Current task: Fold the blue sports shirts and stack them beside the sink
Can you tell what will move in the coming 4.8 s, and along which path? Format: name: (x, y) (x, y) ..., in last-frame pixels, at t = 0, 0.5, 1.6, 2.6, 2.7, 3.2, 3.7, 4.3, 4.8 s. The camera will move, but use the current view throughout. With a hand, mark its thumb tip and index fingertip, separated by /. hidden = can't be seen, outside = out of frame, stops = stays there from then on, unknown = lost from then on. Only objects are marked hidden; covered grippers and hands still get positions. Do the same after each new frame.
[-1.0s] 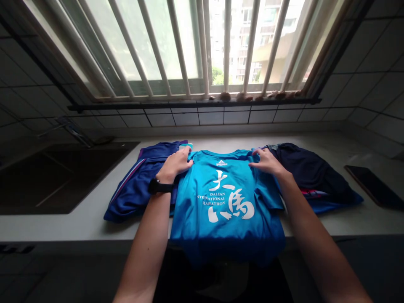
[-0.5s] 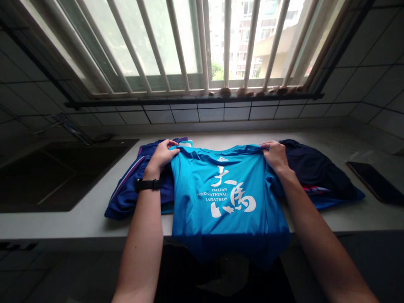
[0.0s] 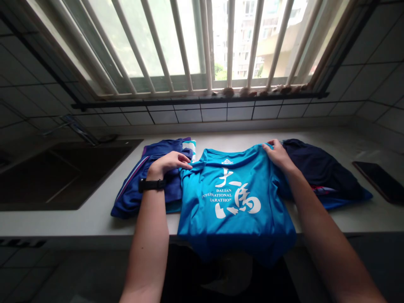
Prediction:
left hand: (194, 170)/(192, 164) (175, 142)/(174, 142) (180, 148)/(176, 149) stops
right hand: (262, 147)/(263, 145) (261, 149)/(259, 146) (291, 170)/(277, 154) (287, 153)/(284, 156) (289, 147)/(285, 154) (291, 161)/(288, 159) (297, 159)/(294, 141) (296, 190)/(299, 178) (273, 182)/(265, 178)

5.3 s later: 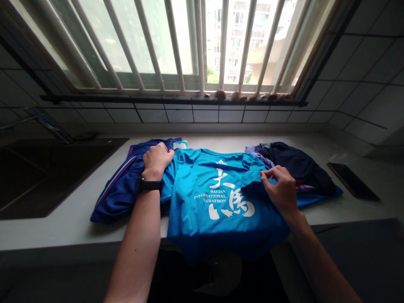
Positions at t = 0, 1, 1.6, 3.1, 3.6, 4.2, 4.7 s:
turquoise marathon T-shirt: (227, 202) (227, 202) (225, 202) (221, 210) (217, 202) (222, 206) (228, 208)
left hand: (171, 151)/(167, 152) (171, 151)/(168, 152) (172, 151)/(168, 152) (160, 171)/(145, 170) (143, 155)/(132, 155) (160, 162)/(150, 160) (225, 178)/(217, 178)
right hand: (260, 174)/(260, 180) (248, 184)/(241, 181) (241, 191)/(232, 191) (235, 163)/(230, 166) (218, 155)/(216, 153) (224, 182)/(220, 169) (228, 178)/(223, 171)

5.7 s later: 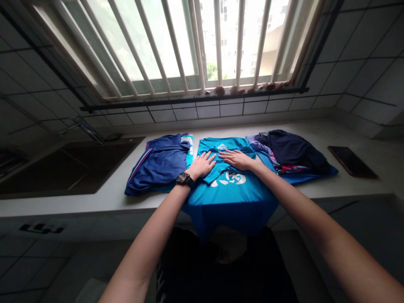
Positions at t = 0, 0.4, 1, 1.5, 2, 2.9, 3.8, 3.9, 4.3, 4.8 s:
turquoise marathon T-shirt: (230, 184) (229, 182) (231, 182) (231, 180) (233, 183) (236, 182) (231, 183) (231, 183) (229, 181) (227, 168)
left hand: (215, 163)/(216, 155) (215, 159)/(215, 152) (213, 157)/(213, 150) (207, 167)/(208, 171) (208, 152)/(209, 152) unknown
right hand: (225, 162)/(217, 157) (223, 158)/(217, 153) (222, 155)/(216, 150) (222, 148)/(217, 143) (222, 144)/(218, 140) (229, 139)/(231, 136) (231, 142)/(228, 141) (231, 141)/(228, 139) (234, 137)/(227, 136) (242, 129)/(238, 132)

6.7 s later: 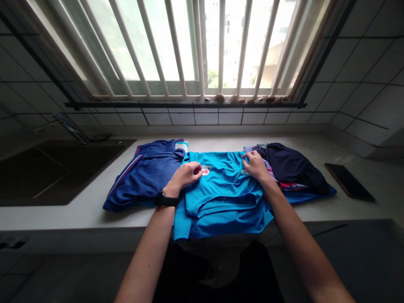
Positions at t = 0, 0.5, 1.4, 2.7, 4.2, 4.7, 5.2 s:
turquoise marathon T-shirt: (222, 192) (224, 191) (224, 191) (220, 182) (222, 183) (220, 187) (221, 191)
left hand: (203, 171)/(201, 173) (204, 174)/(201, 176) (204, 175)/(202, 176) (191, 143)/(190, 145) (176, 166)/(178, 167) (183, 210)/(192, 207) (182, 213)/(194, 205)
right hand: (244, 160)/(241, 158) (247, 159)/(245, 157) (244, 162)/(241, 161) (251, 165)/(244, 157) (255, 162)/(256, 170) (259, 215)/(256, 213) (261, 210)/(253, 198)

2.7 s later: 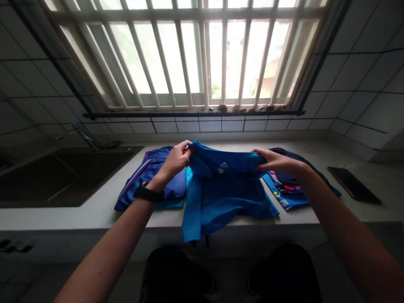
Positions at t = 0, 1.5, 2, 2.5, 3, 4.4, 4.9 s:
turquoise marathon T-shirt: (225, 183) (227, 185) (225, 189) (226, 193) (229, 196) (223, 197) (228, 186)
left hand: (198, 147)/(197, 150) (184, 168)/(186, 169) (190, 211)/(198, 209) (189, 215)/(200, 206) (194, 235)/(201, 233) (247, 236)/(251, 238) (182, 205)/(201, 193)
right hand: (254, 167)/(248, 160) (258, 165)/(259, 173) (265, 217)/(261, 215) (266, 211)/(257, 200) (278, 224)/(273, 225) (223, 157)/(221, 155) (251, 227)/(239, 200)

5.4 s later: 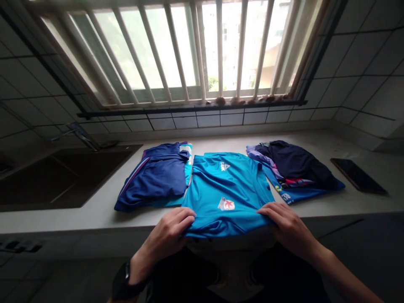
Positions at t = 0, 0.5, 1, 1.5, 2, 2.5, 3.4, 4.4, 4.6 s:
turquoise marathon T-shirt: (227, 194) (227, 180) (229, 179) (228, 178) (229, 180) (223, 177) (157, 178) (153, 177) (153, 177)
left hand: (185, 228)/(195, 226) (202, 165)/(203, 152) (215, 184)/(216, 172) (205, 173)/(197, 162) (210, 178)/(204, 168) (217, 184)/(202, 159) (135, 177)/(129, 166) (156, 168)/(154, 162) (155, 169)/(153, 163)
right hand: (274, 218)/(258, 218) (252, 164)/(247, 150) (237, 187)/(240, 173) (252, 173)/(261, 166) (247, 176)/(249, 164) (234, 157)/(228, 145) (151, 168)/(153, 155) (180, 183)/(172, 179) (216, 162)/(208, 159)

